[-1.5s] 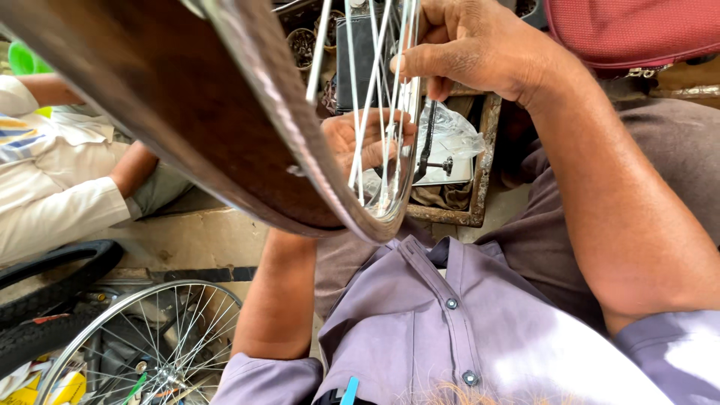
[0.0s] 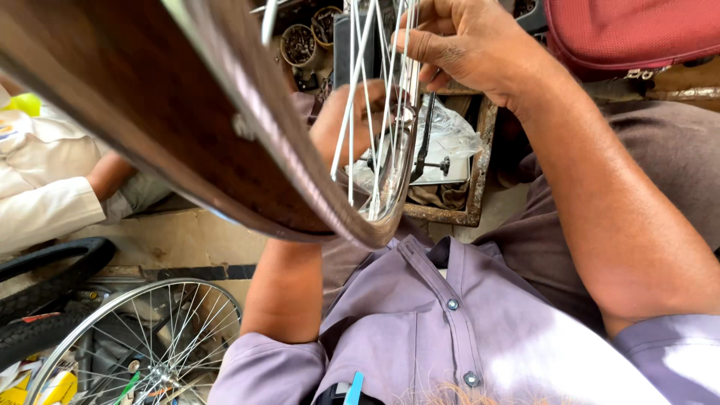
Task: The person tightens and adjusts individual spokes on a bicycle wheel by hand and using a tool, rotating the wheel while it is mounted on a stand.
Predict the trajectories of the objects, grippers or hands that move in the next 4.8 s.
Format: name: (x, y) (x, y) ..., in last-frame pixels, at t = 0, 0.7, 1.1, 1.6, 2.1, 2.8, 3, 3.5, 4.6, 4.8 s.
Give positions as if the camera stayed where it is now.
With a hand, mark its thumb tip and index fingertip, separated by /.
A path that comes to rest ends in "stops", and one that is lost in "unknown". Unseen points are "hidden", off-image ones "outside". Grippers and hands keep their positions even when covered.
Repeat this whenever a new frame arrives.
rusty-rimmed spoked bicycle wheel: (276, 96) (277, 95) (272, 89) (266, 96) (246, 118) (264, 98) (264, 98) (265, 102) (246, 140) (289, 106)
round metal spoke wrench: (403, 113) (387, 137) (393, 145) (394, 154) (393, 133) (393, 114) (393, 117) hidden (385, 144) (386, 138)
left hand: (396, 105)/(395, 90) (394, 138)/(378, 122) (380, 155)/(402, 144) (408, 163)/(404, 147) (401, 111)/(388, 116) (380, 120)/(377, 95) (389, 134)/(386, 104) (407, 125)/(405, 115) (401, 135)/(402, 116) (387, 142)/(393, 118)
right hand: (399, 39)/(400, 32) (395, 35)/(400, 23) (393, 35)/(398, 26) (389, 47)/(401, 40) (405, 32)/(433, 24) (383, 34)/(396, 29) (383, 34)/(399, 27) (388, 36)/(403, 36) (383, 49)/(386, 39) (389, 48)/(399, 45)

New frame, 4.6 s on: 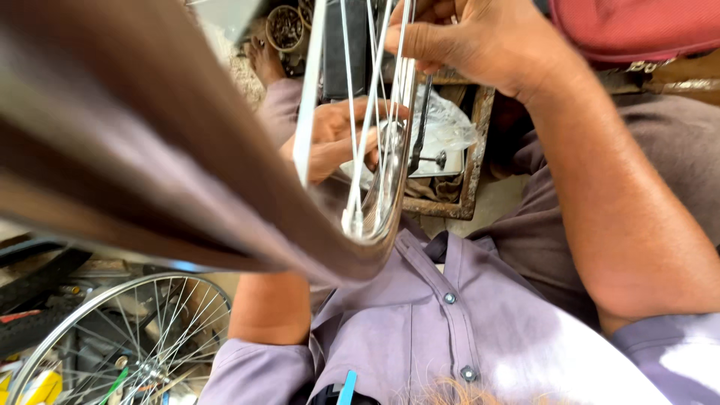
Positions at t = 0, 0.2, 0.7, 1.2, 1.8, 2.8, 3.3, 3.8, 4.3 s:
rusty-rimmed spoked bicycle wheel: (248, 129) (293, 95) (266, 84) (271, 85) (255, 107) (285, 93) (257, 98) (258, 98) (265, 110)
round metal spoke wrench: (389, 137) (392, 131) (398, 117) hidden hidden (404, 108) (394, 113) hidden hidden
left hand: (408, 129)/(407, 109) (393, 135)/(399, 111) (398, 126)/(404, 105) (417, 132)/(405, 113) (417, 111)/(398, 81) (409, 115)/(389, 92) (401, 121)/(405, 99) (411, 129)/(397, 105) (407, 142)/(406, 117)
right hand: (392, 40)/(394, 31) (399, 39)/(407, 36) (401, 22)/(410, 13) (399, 33)/(410, 12) (410, 21)/(435, 24) unknown

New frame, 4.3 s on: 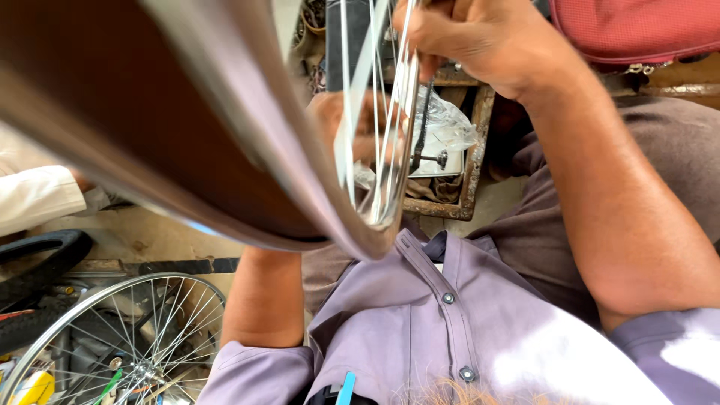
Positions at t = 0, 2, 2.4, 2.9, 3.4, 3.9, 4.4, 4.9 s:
rusty-rimmed spoked bicycle wheel: (264, 107) (278, 87) (256, 91) (248, 97) (266, 50) (328, 26) (349, 14) (315, 17)
round metal spoke wrench: hidden (336, 92) (370, 105) (394, 109) (393, 158) (393, 105) (411, 100) (405, 78)
left hand: (406, 139)/(405, 115) (351, 96)/(340, 71) (375, 104)/(372, 77) (409, 120)/(397, 93) (378, 154)/(421, 122) (422, 114)/(405, 98) (396, 93)/(391, 69) (379, 76)/(391, 60)

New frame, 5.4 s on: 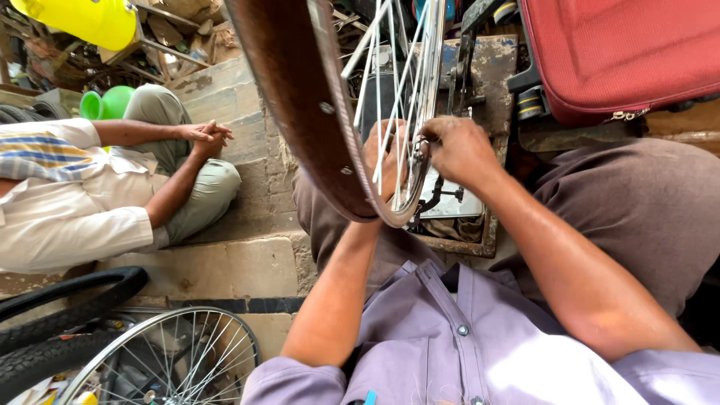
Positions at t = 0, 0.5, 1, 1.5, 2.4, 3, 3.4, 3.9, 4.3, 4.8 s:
rusty-rimmed spoked bicycle wheel: (343, 90) (327, 80) (328, 91) (327, 100) (346, 115) (345, 115) (335, 112) (336, 113) (336, 115) (326, 118)
round metal spoke wrench: (419, 146) (417, 163) (412, 155) (420, 133) (415, 157) (414, 155) (469, 76) (422, 122) (410, 136) (408, 134)
left hand: (408, 130)/(403, 122) (425, 168)/(415, 149) (401, 140)/(392, 120) (402, 139)/(402, 120) (413, 164)/(419, 146) (402, 137)/(403, 124) (402, 141)/(391, 107) (393, 135)/(405, 139) (395, 128)/(408, 124) (396, 126)/(393, 129)
right hand: (423, 147)/(427, 128) (436, 182)/(431, 166) (427, 149)/(421, 138) (424, 130)/(424, 118) (437, 164)/(434, 155) (419, 156)/(416, 148) (469, 80)/(468, 58) (429, 125)/(423, 106) (410, 147)/(414, 124) (419, 138)/(411, 122)

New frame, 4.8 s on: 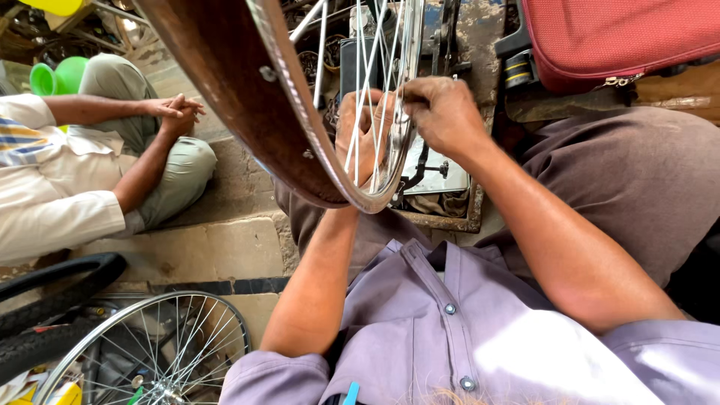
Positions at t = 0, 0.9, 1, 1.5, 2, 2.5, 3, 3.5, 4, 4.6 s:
rusty-rimmed spoked bicycle wheel: (309, 90) (325, 87) (331, 86) (315, 82) (317, 79) (323, 85) (331, 86) (327, 90) (328, 87) (331, 94)
round metal spoke wrench: (401, 107) (400, 115) (406, 111) (403, 111) (407, 117) (407, 104) (402, 109) (399, 111) (403, 102) (422, 69)
left hand: (388, 98)/(384, 102) (386, 109)/(396, 102) (386, 112)/(398, 106) (391, 103)/(389, 102) (394, 101)/(387, 109) (389, 98)/(383, 92) (383, 101)/(401, 102) (384, 101)/(390, 99) (381, 104)/(386, 105) (378, 111)/(386, 117)
right hand: (412, 111)/(403, 93) (406, 121)/(403, 99) (408, 124)/(412, 99) (414, 112)/(400, 97) (416, 114)/(405, 102) (417, 100)/(408, 88) (410, 111)/(402, 92) (410, 113)/(405, 98) (410, 108)/(402, 95) (427, 72)/(422, 58)

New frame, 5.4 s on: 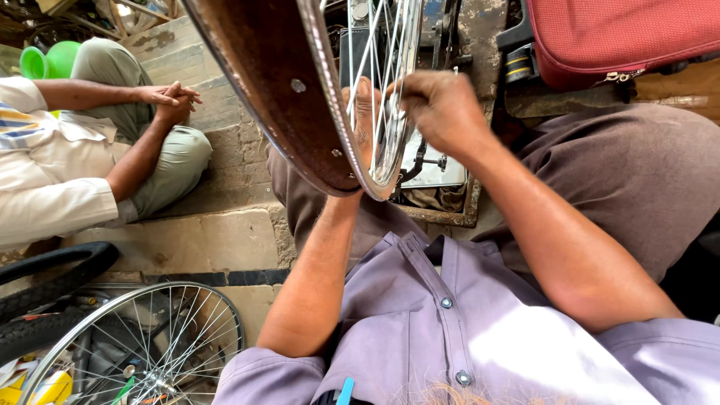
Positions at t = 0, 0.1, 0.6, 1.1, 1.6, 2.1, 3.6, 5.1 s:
rusty-rimmed spoked bicycle wheel: (321, 84) (329, 84) (314, 89) (334, 89) (356, 92) (337, 93) (327, 83) (330, 98)
round metal spoke wrench: (396, 104) (401, 102) (395, 103) (404, 111) (403, 114) (402, 117) (398, 120) (395, 121)
left hand: (367, 95)/(373, 106) (372, 108)/(376, 104) (376, 103)/(375, 95) (356, 136)/(362, 124) (381, 134)/(385, 127) (374, 125)/(370, 100) (384, 119)/(388, 102) (380, 113)/(377, 101)
right hand: (407, 106)/(395, 91) (409, 109)/(408, 88) (407, 108)/(398, 94) (414, 112)/(405, 96) (409, 116)/(412, 102) (404, 123)/(411, 104) (406, 124)/(409, 105) (400, 124)/(403, 105)

